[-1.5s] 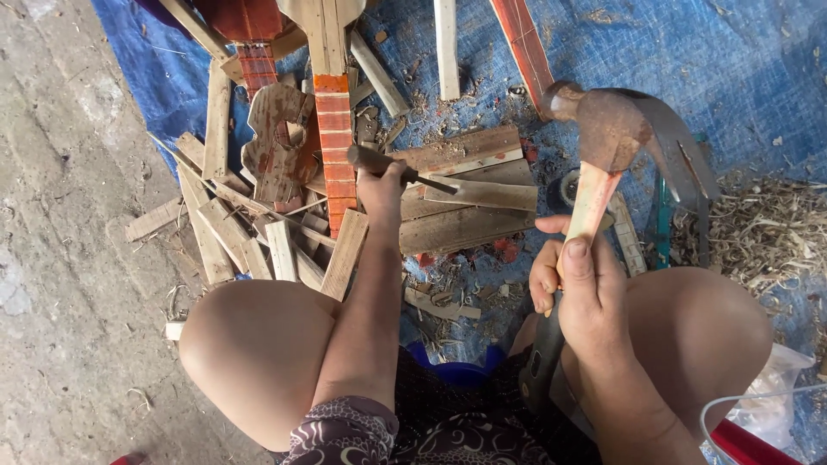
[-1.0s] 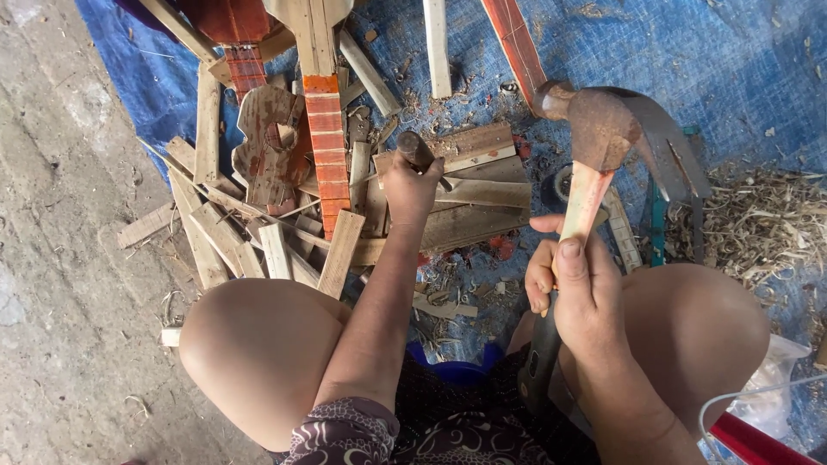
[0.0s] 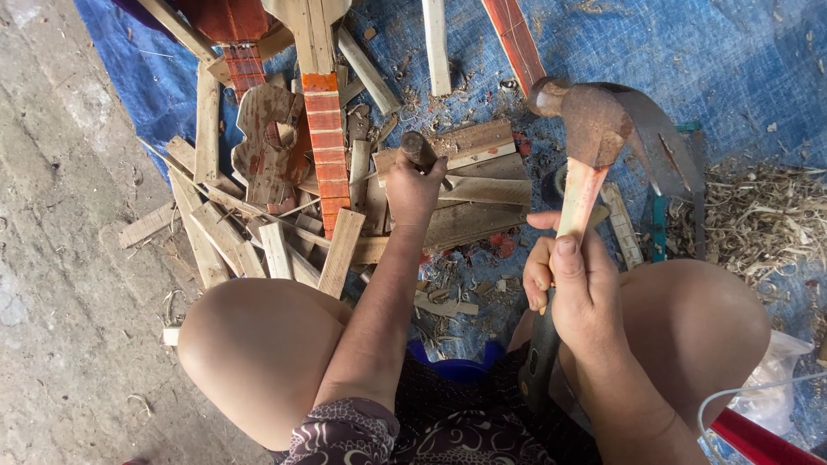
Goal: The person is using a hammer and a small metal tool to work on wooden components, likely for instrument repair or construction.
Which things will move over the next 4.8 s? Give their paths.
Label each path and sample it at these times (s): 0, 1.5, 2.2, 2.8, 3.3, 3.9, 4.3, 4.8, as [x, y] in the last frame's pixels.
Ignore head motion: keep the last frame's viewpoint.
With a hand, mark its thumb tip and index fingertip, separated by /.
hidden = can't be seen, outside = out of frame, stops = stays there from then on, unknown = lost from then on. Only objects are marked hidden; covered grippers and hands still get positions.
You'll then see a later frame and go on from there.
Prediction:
claw hammer with black grip: [578, 209] [534, 221] [524, 203] [595, 205] [602, 223] [592, 221] [591, 239] [512, 218]
chisel with dark wooden handle: [423, 155] [438, 156] [454, 156] [457, 158] [446, 156] [446, 156] [454, 158] [450, 163]
left hand: [447, 162]/[424, 165] [465, 169]/[433, 160] [476, 175]/[447, 167] [479, 175]/[451, 165] [469, 170]/[440, 153] [467, 171]/[439, 154] [475, 174]/[447, 165] [472, 176]/[447, 173]
right hand: [570, 239]/[531, 221] [542, 242]/[504, 230] [517, 231]/[491, 220] [586, 236]/[544, 224] [568, 253]/[545, 232] [560, 250]/[540, 229] [572, 266]/[540, 232] [500, 244]/[485, 229]

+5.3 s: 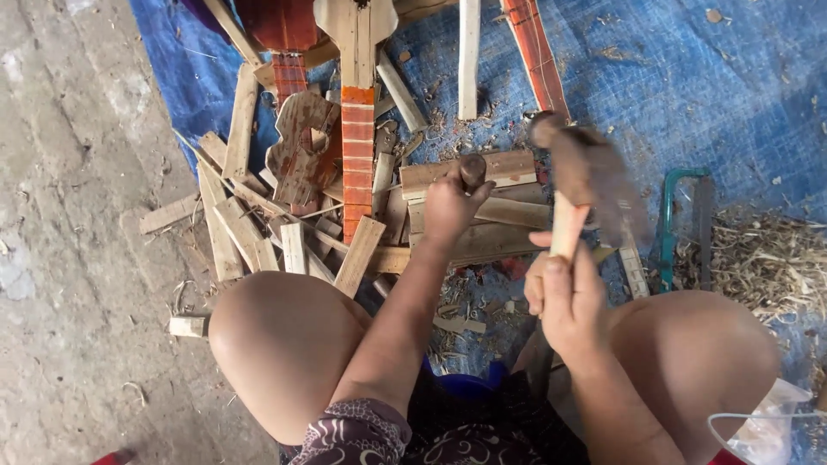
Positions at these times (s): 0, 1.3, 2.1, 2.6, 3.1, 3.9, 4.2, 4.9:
claw hammer with black grip: [566, 235] [581, 237] [577, 234] [598, 249] [601, 248] [622, 230] [614, 233] [600, 230]
right hand: [557, 259]/[531, 241] [567, 260]/[541, 239] [566, 258]/[540, 238] [585, 273]/[556, 235] [573, 270]/[550, 243] [614, 257]/[571, 242] [605, 260]/[566, 244] [591, 258]/[555, 242]

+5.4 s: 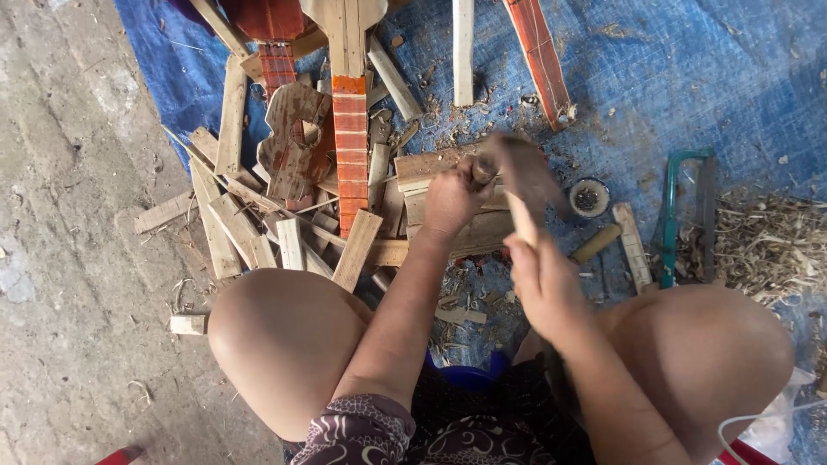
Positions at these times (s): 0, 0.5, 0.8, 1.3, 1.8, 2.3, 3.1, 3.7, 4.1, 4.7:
claw hammer with black grip: [526, 226] [527, 219] [600, 214] [606, 217] [591, 217] [576, 244] [592, 212] [649, 250] [700, 267] outside
chisel with dark wooden handle: [479, 172] [479, 167] [471, 166] [465, 165] [461, 166] [477, 171] [471, 168] [496, 190] [513, 246] [421, 186]
left hand: [497, 187]/[475, 183] [493, 184]/[477, 182] [490, 183]/[465, 184] [480, 182]/[463, 167] [476, 185]/[465, 165] [490, 189]/[479, 179] [486, 194]/[468, 190] [497, 192]/[495, 188] [522, 247]/[519, 236] [444, 195]/[444, 176]
right hand: [528, 250]/[509, 246] [526, 237]/[514, 226] [596, 243]/[555, 236] [598, 245]/[559, 235] [586, 244]/[548, 233] [548, 260]/[528, 240] [589, 241]/[547, 240] [632, 286]/[590, 265] [693, 304]/[632, 280] outside/[777, 222]

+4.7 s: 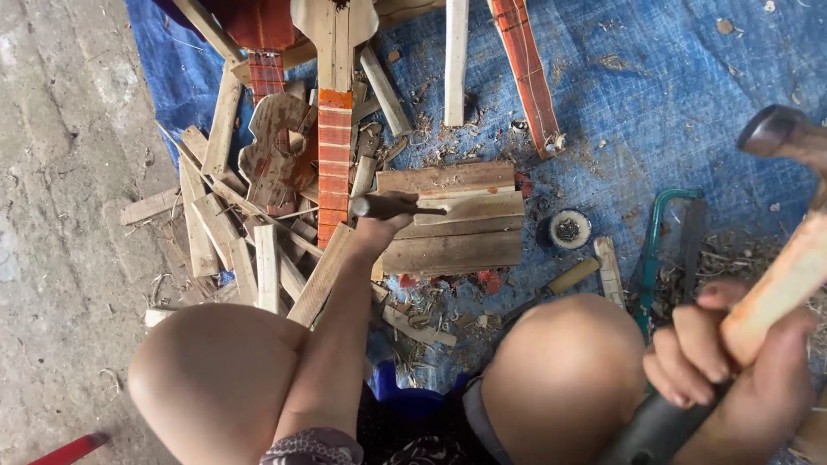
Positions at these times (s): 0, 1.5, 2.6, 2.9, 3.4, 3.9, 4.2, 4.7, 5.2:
claw hammer with black grip: [775, 287] [658, 191] [568, 193] [764, 251] [526, 222] [480, 258] [485, 259] [482, 266] [481, 267]
chisel with dark wooden handle: [392, 208] [453, 188] [460, 194] [465, 193] [404, 197] [405, 195] [381, 193] [406, 192] [427, 208]
left hand: [414, 219]/[416, 200] [459, 208]/[452, 204] [467, 219]/[455, 202] [479, 214]/[470, 181] [417, 206]/[424, 186] [422, 210]/[424, 186] [386, 183]/[366, 178] [425, 191]/[400, 177] [445, 224]/[434, 200]
right hand: [795, 326]/[696, 303] [641, 218]/[609, 205] [571, 208]/[578, 222] [740, 261]/[715, 249] [530, 236]/[504, 241] [480, 260]/[482, 265] [486, 257]/[481, 259] [482, 268]/[481, 270] [481, 265]/[480, 266]

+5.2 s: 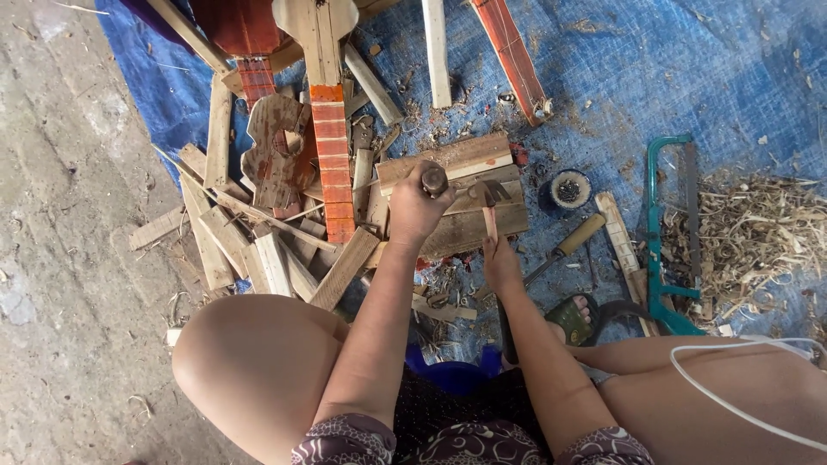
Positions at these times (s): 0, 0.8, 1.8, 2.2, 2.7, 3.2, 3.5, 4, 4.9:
claw hammer with black grip: [492, 236] [493, 234] [498, 249] [509, 304] [490, 321] [500, 330] stops
chisel with dark wooden handle: [434, 182] [438, 185] [452, 184] [432, 178] [507, 256] [417, 320] [393, 337] [429, 347] [439, 277]
short wooden strip with a hole: [467, 199] [467, 199] [467, 199] [467, 199] [467, 199] [513, 183] [485, 179] [469, 191] [546, 267]
left hand: [453, 194]/[440, 173] [459, 200]/[449, 180] [465, 204]/[456, 184] [453, 191]/[439, 177] [522, 230]/[534, 218] [383, 341]/[377, 326] [377, 328]/[369, 330] [427, 351]/[426, 334] [430, 290]/[436, 273]
right hand: [492, 237]/[490, 239] [494, 231]/[492, 240] [506, 264]/[502, 264] [506, 319]/[512, 307] [475, 349]/[474, 313] [467, 211]/[472, 162] [458, 211]/[445, 167] [454, 205]/[454, 185] [521, 277]/[509, 257]

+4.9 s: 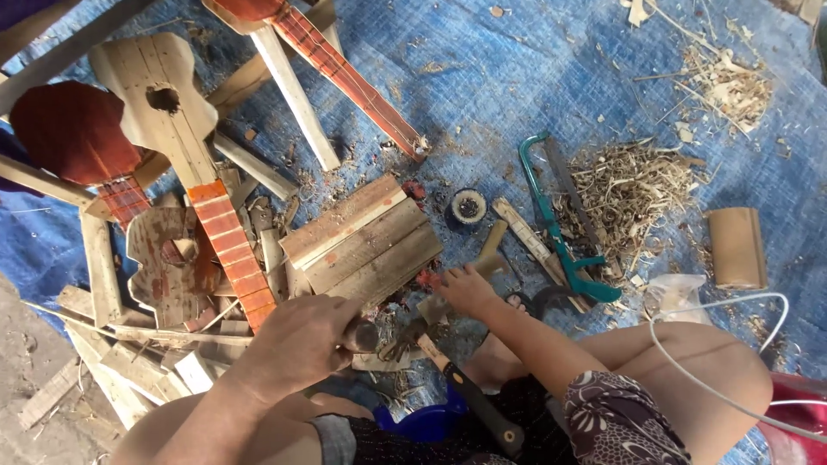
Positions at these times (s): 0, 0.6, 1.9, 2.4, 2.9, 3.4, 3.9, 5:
claw hammer with black grip: [447, 367] [447, 367] [513, 336] [509, 327] [509, 328] [508, 330] [505, 323] [500, 338]
chisel with dark wooden handle: [358, 336] [365, 318] [427, 272] [425, 272] [428, 274] [430, 278] [439, 280] [409, 265]
short wooden strip with a hole: [460, 287] [445, 258] stops
left hand: [353, 352]/[353, 333] [379, 333]/[372, 300] [441, 273]/[430, 262] [439, 272]/[426, 263] [442, 274]/[427, 264] [444, 281]/[429, 269] [451, 283]/[439, 272] [437, 285]/[426, 292]
right hand: [454, 299]/[437, 283] [466, 306]/[468, 306] [503, 335]/[501, 328] [499, 330]/[497, 325] [498, 333]/[496, 327] [499, 339]/[495, 325] [504, 339]/[485, 316] [483, 353]/[481, 342]

